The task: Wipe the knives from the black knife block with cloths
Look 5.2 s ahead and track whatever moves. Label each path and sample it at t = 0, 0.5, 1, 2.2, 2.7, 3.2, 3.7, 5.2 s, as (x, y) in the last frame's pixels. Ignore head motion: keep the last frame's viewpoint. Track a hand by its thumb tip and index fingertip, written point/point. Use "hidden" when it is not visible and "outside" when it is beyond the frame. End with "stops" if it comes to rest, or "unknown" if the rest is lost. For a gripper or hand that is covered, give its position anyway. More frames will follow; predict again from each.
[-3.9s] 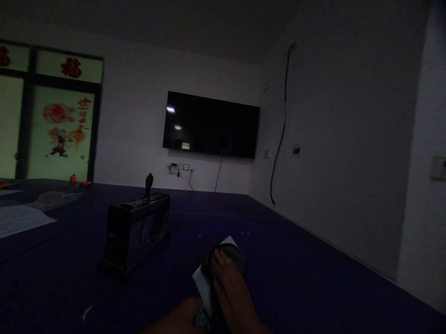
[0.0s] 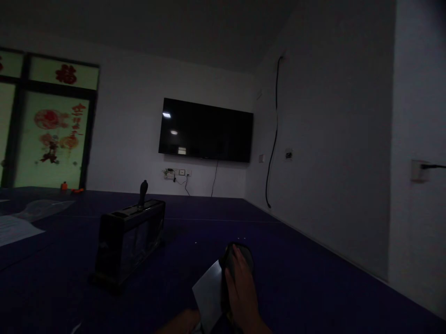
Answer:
gray and yellow cloth: (237, 270) (235, 272) (233, 273) (236, 270) (234, 270) (233, 273) (229, 273) (221, 274)
right hand: (228, 273)/(230, 250) (225, 274)/(228, 252) (223, 278)/(224, 254) (228, 274)/(230, 251) (225, 276)/(225, 252) (222, 279)/(221, 259) (218, 286)/(213, 262) (211, 297)/(205, 269)

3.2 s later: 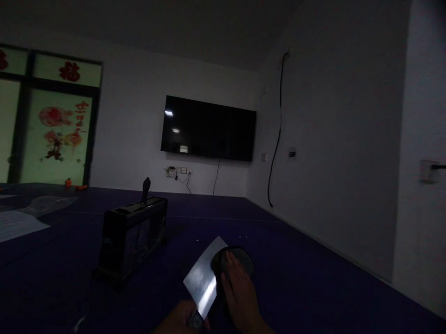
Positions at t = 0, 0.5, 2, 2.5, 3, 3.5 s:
steel cleaver: (205, 278) (208, 289) (207, 283) (201, 276) (202, 277) (208, 279)
gray and yellow cloth: (233, 272) (229, 271) (221, 272) (219, 274) (216, 276) (215, 277)
left hand: outside/(205, 333) outside outside outside/(202, 324) outside/(202, 327) outside
right hand: (222, 278)/(221, 257) (217, 285)/(213, 260) (211, 295)/(205, 268) (210, 299)/(201, 274) (210, 305)/(198, 280) (205, 313)/(193, 285)

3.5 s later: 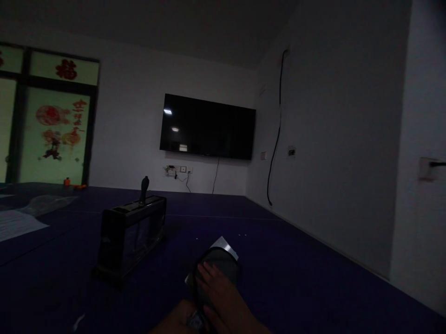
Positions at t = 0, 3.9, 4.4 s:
steel cleaver: (208, 276) (194, 262) (192, 260)
gray and yellow cloth: (214, 275) (207, 287) (208, 284)
left hand: outside/(204, 332) (204, 308)/(207, 293) (203, 310)/(207, 293)
right hand: (204, 310)/(192, 283) (195, 333)/(184, 296) (192, 317)/(185, 287)

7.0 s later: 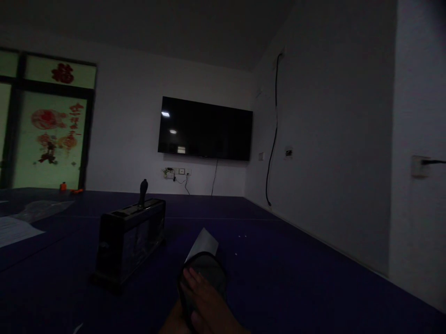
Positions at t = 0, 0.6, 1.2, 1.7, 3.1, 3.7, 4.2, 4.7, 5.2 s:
steel cleaver: (197, 265) (194, 265) (203, 270) (197, 270) (201, 273) (196, 271) (203, 273) (202, 272) (198, 272)
gray and yellow cloth: (202, 280) (210, 279) (209, 277) (215, 278) (215, 276) (216, 277) (217, 275) (216, 274) (219, 276)
left hand: (207, 309)/(207, 299) (198, 329)/(205, 305) (211, 316)/(212, 296) (203, 333)/(207, 319) outside/(213, 311) outside/(201, 317) outside/(208, 325) outside/(207, 327) outside/(203, 324)
right hand: (187, 318)/(178, 286) (197, 294)/(196, 266) (192, 303)/(190, 269) (201, 289)/(204, 261) (201, 290)/(204, 261) (204, 285)/(207, 258) (205, 285)/(209, 257) (204, 284)/(206, 257) (208, 281)/(211, 256)

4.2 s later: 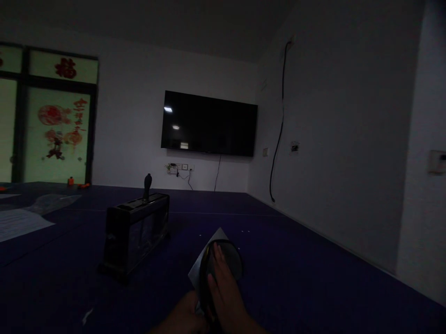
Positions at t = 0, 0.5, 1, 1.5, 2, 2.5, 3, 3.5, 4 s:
right hand: (209, 278)/(212, 251) (208, 277)/(209, 251) (211, 274)/(215, 250) (212, 274)/(214, 248) (215, 268)/(218, 247) (215, 270)/(219, 247) (214, 271)/(216, 247) (219, 266)/(224, 245) (215, 268)/(218, 244)

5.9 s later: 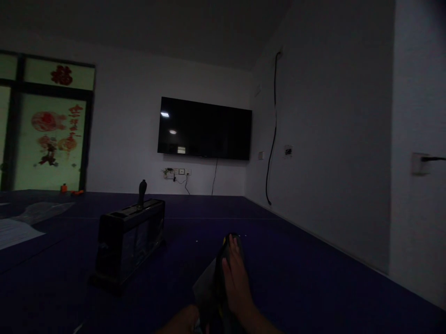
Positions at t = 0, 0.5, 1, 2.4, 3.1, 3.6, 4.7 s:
steel cleaver: hidden (198, 274) (186, 258) (201, 262) (198, 267) (193, 266) (186, 267)
gray and yellow cloth: (229, 269) (225, 272) (222, 279) (222, 279) (220, 281) (220, 279) (211, 282)
right hand: (224, 260)/(228, 240) (219, 268)/(221, 249) (217, 271)/(209, 263) (222, 276)/(212, 268) (209, 280)/(205, 266) (219, 270)/(215, 258) (207, 305)/(192, 293)

